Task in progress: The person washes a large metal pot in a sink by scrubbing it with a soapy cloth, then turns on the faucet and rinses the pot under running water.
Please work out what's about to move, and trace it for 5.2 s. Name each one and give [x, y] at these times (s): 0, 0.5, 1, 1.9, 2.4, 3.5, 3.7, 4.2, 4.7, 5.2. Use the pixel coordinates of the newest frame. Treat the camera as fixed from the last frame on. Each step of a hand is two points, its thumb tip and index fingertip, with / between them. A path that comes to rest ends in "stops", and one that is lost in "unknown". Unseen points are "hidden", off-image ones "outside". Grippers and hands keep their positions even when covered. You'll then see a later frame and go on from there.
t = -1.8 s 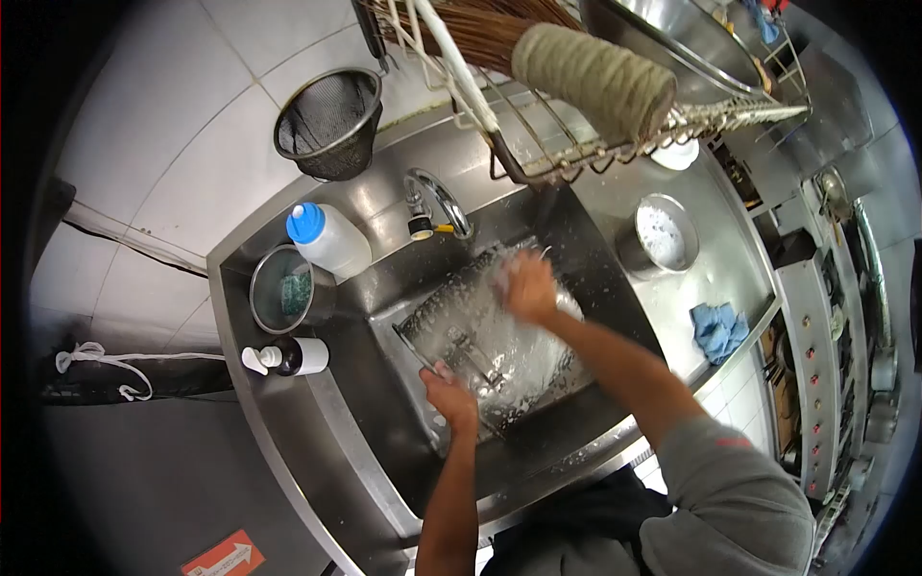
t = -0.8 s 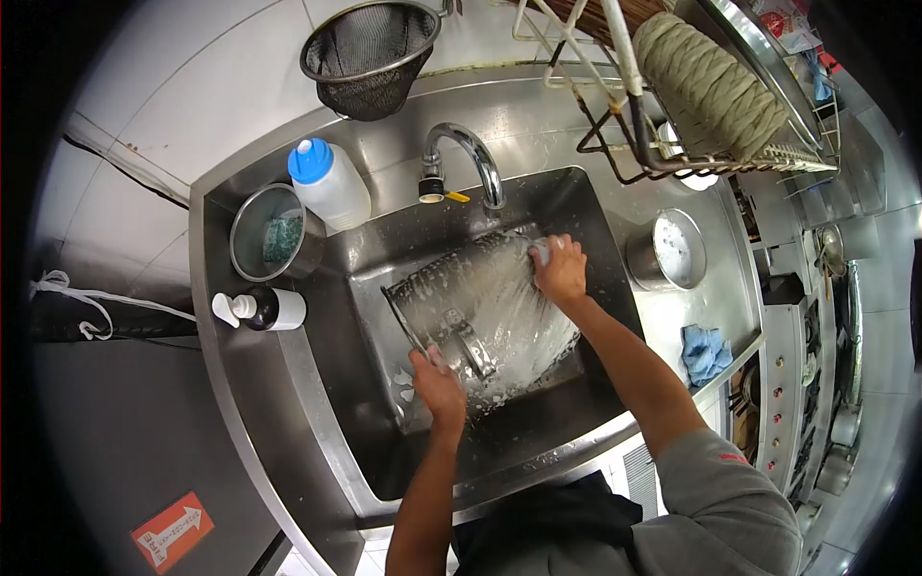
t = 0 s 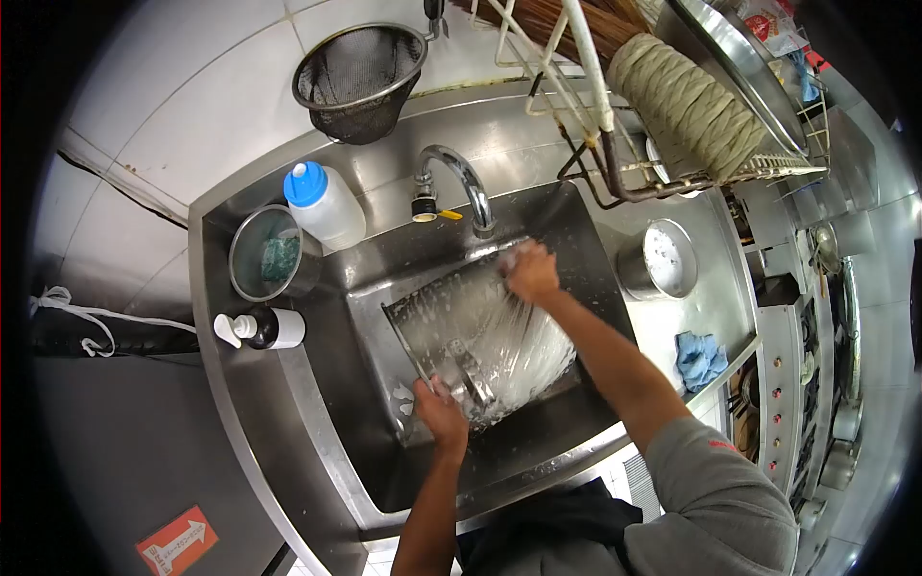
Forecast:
large metal pot: [480, 337] [486, 340] [484, 331] [482, 314] [482, 313] [470, 314] [469, 314] [454, 319] stops
soapy gray scrubbing cloth: [513, 262] [468, 338] [546, 314] [492, 340] [545, 309] [474, 283] [480, 314] [489, 278] [476, 298] [436, 340]
left hand: [435, 378]/[434, 384] [436, 383]/[433, 389] [432, 361]/[429, 368] [422, 331]/[417, 342] [418, 331]/[415, 341] [414, 319]/[412, 333] [416, 325]/[414, 336] [424, 327]/[415, 336] [423, 324]/[414, 332] [419, 348]/[425, 346]
right hand: [501, 266]/[515, 256] [458, 342]/[465, 333] [539, 315]/[547, 305] [487, 351]/[487, 335] [540, 320]/[538, 305] [473, 293]/[467, 283] [473, 327]/[467, 314] [492, 306]/[472, 288] [502, 325]/[471, 322] [448, 344]/[430, 330]

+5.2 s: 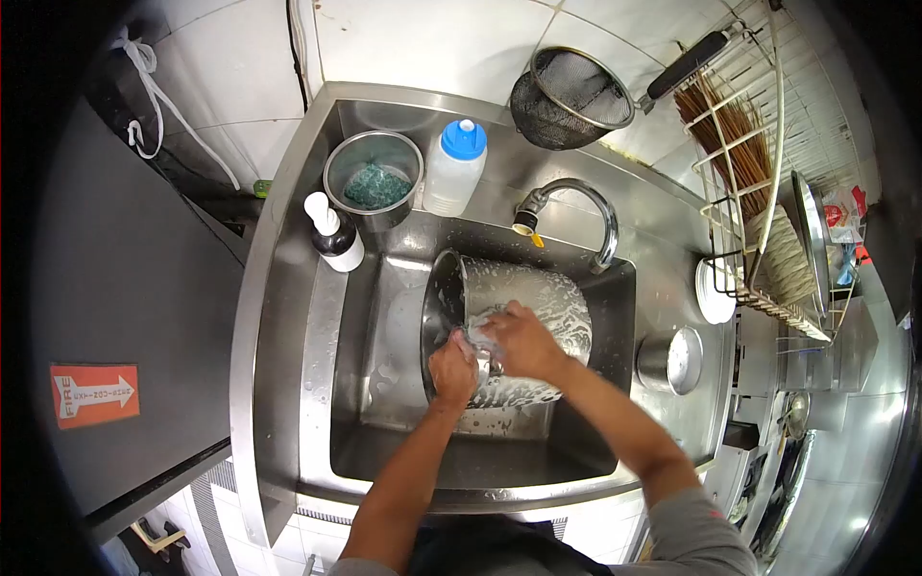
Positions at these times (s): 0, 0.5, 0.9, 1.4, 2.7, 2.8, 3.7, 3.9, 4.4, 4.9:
large metal pot: [507, 328] [508, 331] [515, 322] [514, 323] [522, 329] [522, 331] [528, 330] stops
soapy gray scrubbing cloth: [486, 336] [483, 307] [484, 327] [493, 289] [485, 291] [470, 347] [540, 315] [534, 346] [565, 309] [521, 285]
left hand: [462, 335]/[463, 337] [462, 339]/[467, 341] [464, 315]/[465, 318] [461, 318]/[463, 325] [465, 316]/[469, 333] [452, 321]/[475, 334] [476, 321]/[471, 333] [476, 330]/[470, 340] stops
right hand: [495, 343]/[485, 324] [500, 342]/[489, 340] [500, 338]/[490, 336] [503, 306]/[500, 301] [486, 305]/[487, 304] [488, 365]/[481, 363] [536, 334]/[529, 318] [535, 365]/[525, 351] [560, 307]/[570, 300] [531, 291]/[528, 276]

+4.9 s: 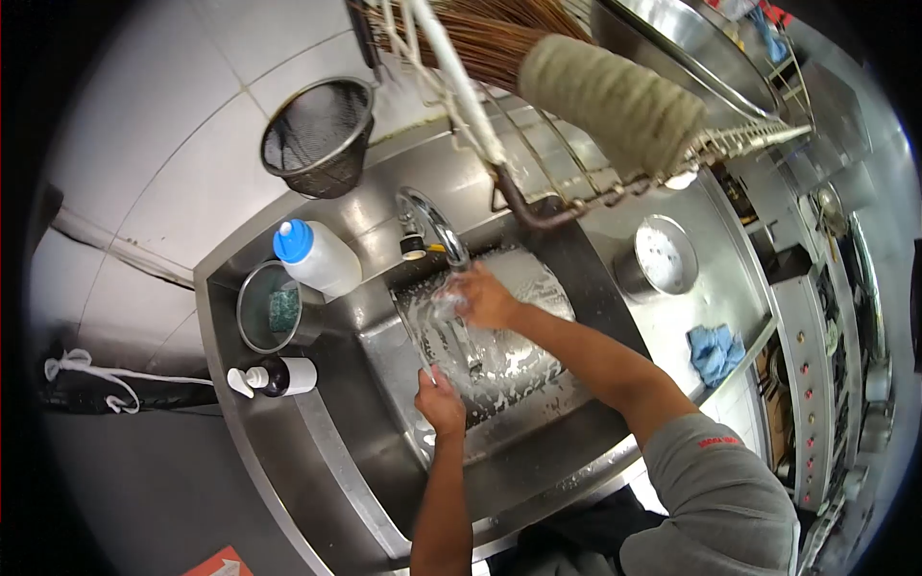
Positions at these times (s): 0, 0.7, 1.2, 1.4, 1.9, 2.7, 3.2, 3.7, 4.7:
large metal pot: [484, 331] [494, 326] [494, 327] [499, 329] [515, 331] [496, 332] [477, 337] [471, 351] [464, 340]
soapy gray scrubbing cloth: [452, 298] [518, 367] [575, 316] [517, 374] [654, 253] [460, 346] [462, 330] [439, 289] [431, 344]
left hand: [434, 369]/[436, 377] [437, 365]/[434, 370] [437, 367]/[430, 369] [436, 366]/[427, 366] [477, 356]/[461, 343] [440, 339]/[438, 325] [418, 327]/[412, 327] [430, 363]/[420, 364] [460, 392]/[453, 392]
right hand: [464, 297]/[454, 285] [517, 385]/[512, 361] [568, 324]/[575, 306] [508, 386]/[503, 368] [650, 263]/[653, 245] [461, 358]/[449, 341] [456, 342]/[442, 323] [440, 294]/[434, 280] [434, 351]/[424, 345]

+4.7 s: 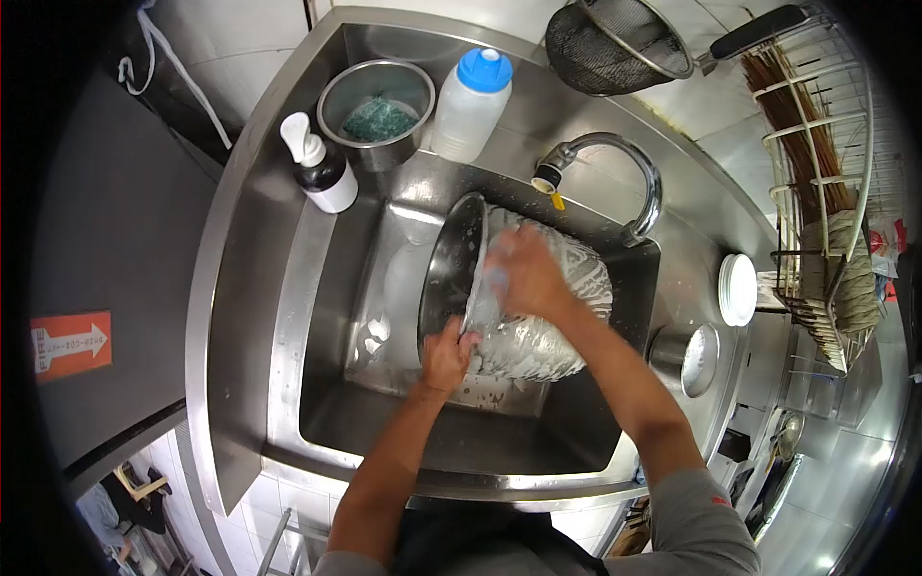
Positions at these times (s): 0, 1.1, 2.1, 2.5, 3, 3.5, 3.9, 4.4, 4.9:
large metal pot: [514, 292] [535, 299] [533, 298] [523, 292] [513, 297] [512, 290] [510, 292] [512, 290] [529, 299]
soapy gray scrubbing cloth: [498, 272] [487, 310] [591, 296] [480, 342] [493, 281] [491, 345] [500, 263] [474, 332] [478, 370]
left hand: [472, 334]/[463, 328] [457, 326]/[457, 334] [469, 302]/[464, 318] [456, 317]/[456, 328] [452, 324]/[449, 337] stops
right hand: [495, 280]/[490, 268] [477, 343]/[473, 327] [587, 295]/[600, 279] [476, 376]/[463, 355] [484, 298]/[486, 276] [492, 382]/[484, 338] [485, 278]/[515, 249] [466, 341]/[493, 313] [484, 383]/[488, 356]

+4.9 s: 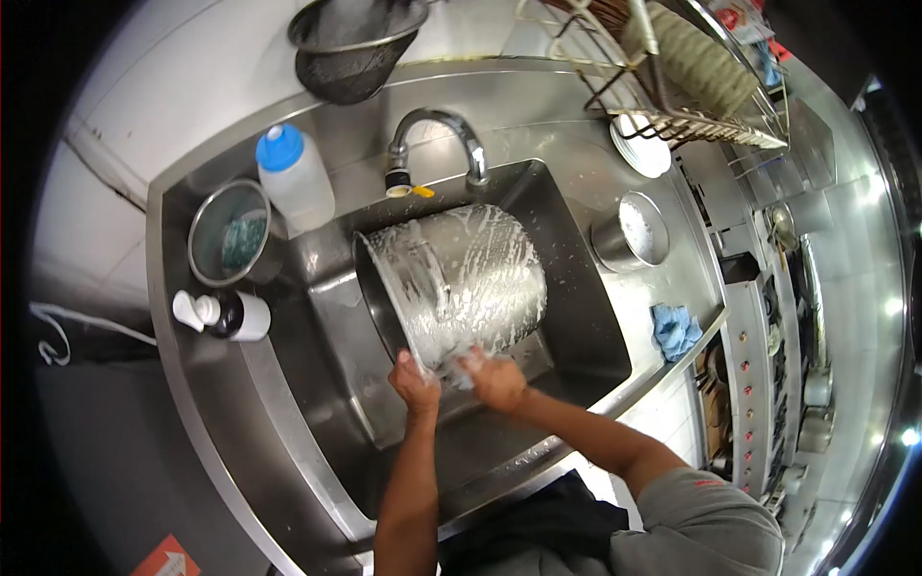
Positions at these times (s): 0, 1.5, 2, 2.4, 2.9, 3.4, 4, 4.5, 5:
large metal pot: [452, 288] [449, 286] [434, 291] [442, 288] [441, 282] [441, 283] [420, 301] stops
soapy gray scrubbing cloth: [460, 370] [449, 350] [416, 310] [427, 310] [452, 257] [464, 248] [400, 235] [401, 278] [404, 262]
right hand: [473, 377]/[458, 354] [464, 357]/[451, 328] [430, 313]/[416, 291] [442, 332]/[416, 304] [469, 264]/[439, 250] [452, 257]/[448, 230] [393, 242]/[393, 230] [414, 287]/[393, 288] [427, 272]/[405, 276]

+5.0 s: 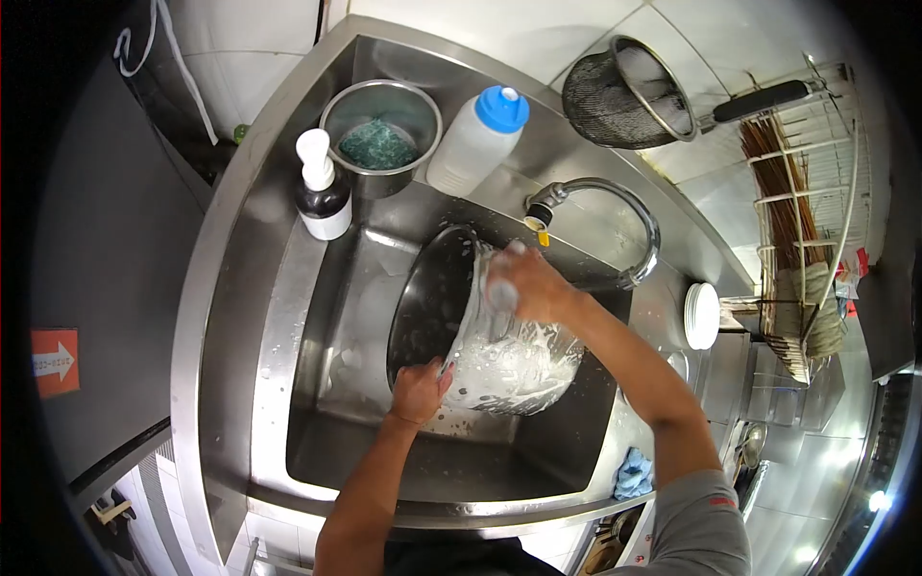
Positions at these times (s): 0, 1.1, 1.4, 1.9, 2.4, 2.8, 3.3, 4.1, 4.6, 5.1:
large metal pot: [484, 324] [501, 328] stops
soapy gray scrubbing cloth: [503, 285] [527, 327] [525, 334] [525, 336] [528, 316] [476, 359] [541, 357] [469, 363] [434, 403] [563, 345]
left hand: [453, 370]/[440, 367] [429, 369]/[423, 369] [431, 372]/[426, 370] [437, 382]/[431, 381] [435, 372]/[430, 372] [438, 368]/[431, 368] [439, 362]/[428, 373] [430, 363]/[429, 374] [405, 355]/[412, 358] [453, 305]/[436, 309]
right hand: [515, 307]/[495, 296] [532, 348]/[517, 325] [527, 356]/[513, 326] [525, 368]/[513, 342] [518, 342]/[523, 310] [473, 386]/[483, 351] [521, 368]/[545, 345] [445, 381]/[459, 357] [423, 417]/[420, 400] [557, 344]/[577, 336]

